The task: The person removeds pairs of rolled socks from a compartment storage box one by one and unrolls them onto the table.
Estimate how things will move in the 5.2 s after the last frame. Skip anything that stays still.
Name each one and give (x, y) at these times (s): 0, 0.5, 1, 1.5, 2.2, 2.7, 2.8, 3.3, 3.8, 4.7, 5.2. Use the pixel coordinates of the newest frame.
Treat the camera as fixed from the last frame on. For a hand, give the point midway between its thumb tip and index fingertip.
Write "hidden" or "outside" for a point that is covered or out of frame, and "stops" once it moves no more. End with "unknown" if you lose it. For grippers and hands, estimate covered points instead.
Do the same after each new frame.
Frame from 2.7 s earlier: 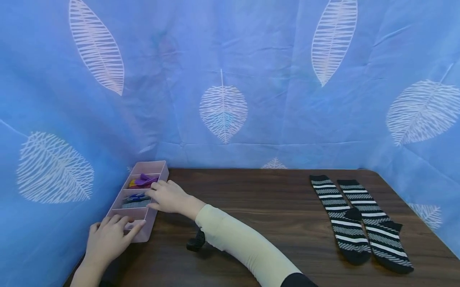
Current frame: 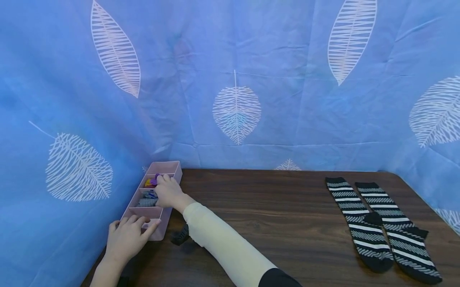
gray sock with blue logo: (148, 199) (144, 194) (149, 186) (176, 188) (211, 193) (237, 199) (243, 201) (261, 203) (263, 203) stops
left hand: (160, 222) (160, 222) (160, 223) (160, 222) (160, 222) (159, 223) (158, 223) (159, 222) (172, 213) (239, 181) (266, 201)
right hand: (162, 201) (160, 194) (165, 185) (190, 187) (224, 194) (248, 201) (253, 202) (271, 203) (274, 202) (274, 195) (276, 199)

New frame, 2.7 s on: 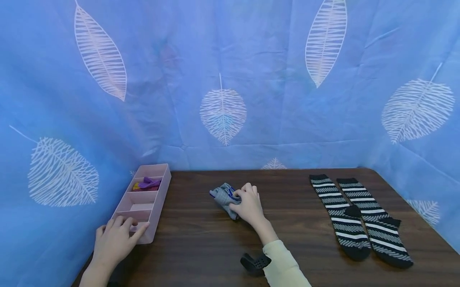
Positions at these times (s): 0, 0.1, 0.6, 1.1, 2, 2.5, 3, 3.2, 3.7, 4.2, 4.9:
gray sock with blue logo: (225, 198) (231, 199) (248, 201) (250, 200) (252, 201) (252, 201) (254, 201) (255, 203) (258, 207) (262, 213) (263, 212)
left hand: (148, 226) (147, 226) (148, 224) (160, 214) (227, 180) (254, 199) (259, 202) (260, 203) (258, 207) (265, 208) (270, 201)
right hand: (236, 200) (241, 201) (259, 201) (261, 200) (261, 193) (264, 197) (266, 202) (266, 207) (268, 220) (269, 232) (271, 235)

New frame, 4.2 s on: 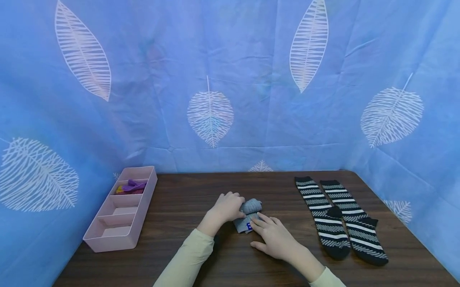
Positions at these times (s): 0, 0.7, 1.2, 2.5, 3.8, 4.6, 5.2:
gray sock with blue logo: (249, 214) (249, 214) (248, 211) (246, 204) (249, 208) (250, 212) (257, 215)
left hand: (251, 210) (257, 202) (260, 193) (261, 182) (255, 177) (253, 192) (241, 209)
right hand: (255, 234) (257, 236) (257, 236) (256, 237) (265, 241) (271, 241) (277, 223)

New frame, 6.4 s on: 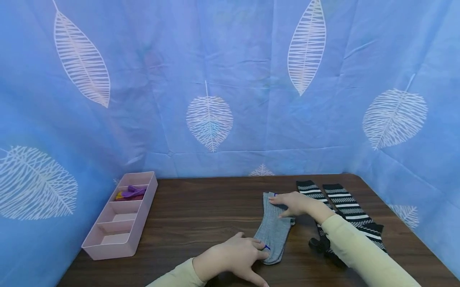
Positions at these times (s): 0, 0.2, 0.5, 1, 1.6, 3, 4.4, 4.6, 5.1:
gray sock with blue logo: (275, 227) (280, 226) (286, 224) (293, 219) (290, 216) (292, 212) (258, 217) stops
left hand: (275, 270) (285, 272) (298, 271) (309, 265) (306, 265) (307, 259) (270, 269) (272, 272) (262, 267)
right hand: (278, 210) (279, 207) (283, 205) (287, 202) (293, 195) (290, 185) (264, 195) (264, 196) (270, 195)

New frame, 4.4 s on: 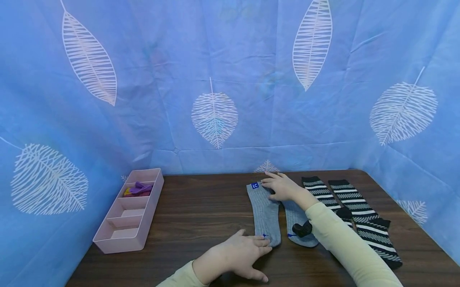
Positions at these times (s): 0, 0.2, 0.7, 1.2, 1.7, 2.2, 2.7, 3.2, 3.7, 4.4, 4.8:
left hand: (277, 264) (278, 267) (269, 262) (231, 251) (193, 239) (158, 228) (141, 230) (139, 232) stops
right hand: (269, 191) (270, 193) (275, 191) (275, 191) (256, 196) (227, 201) (204, 205) (184, 206) (165, 199) (151, 189) (151, 191)

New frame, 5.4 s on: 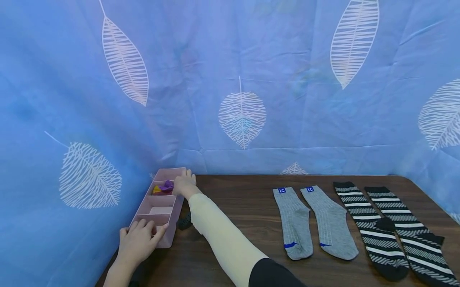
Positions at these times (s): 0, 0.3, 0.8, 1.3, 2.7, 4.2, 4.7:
rolled magenta, purple and yellow socks: (164, 188) (164, 188) (163, 184) (166, 180) (219, 203) (227, 207) (229, 207)
left hand: (167, 232) (168, 232) (168, 232) (168, 231) (168, 232) (202, 207) (227, 207)
right hand: (181, 192) (180, 191) (176, 185) (180, 175) (231, 202) (239, 203) (239, 204)

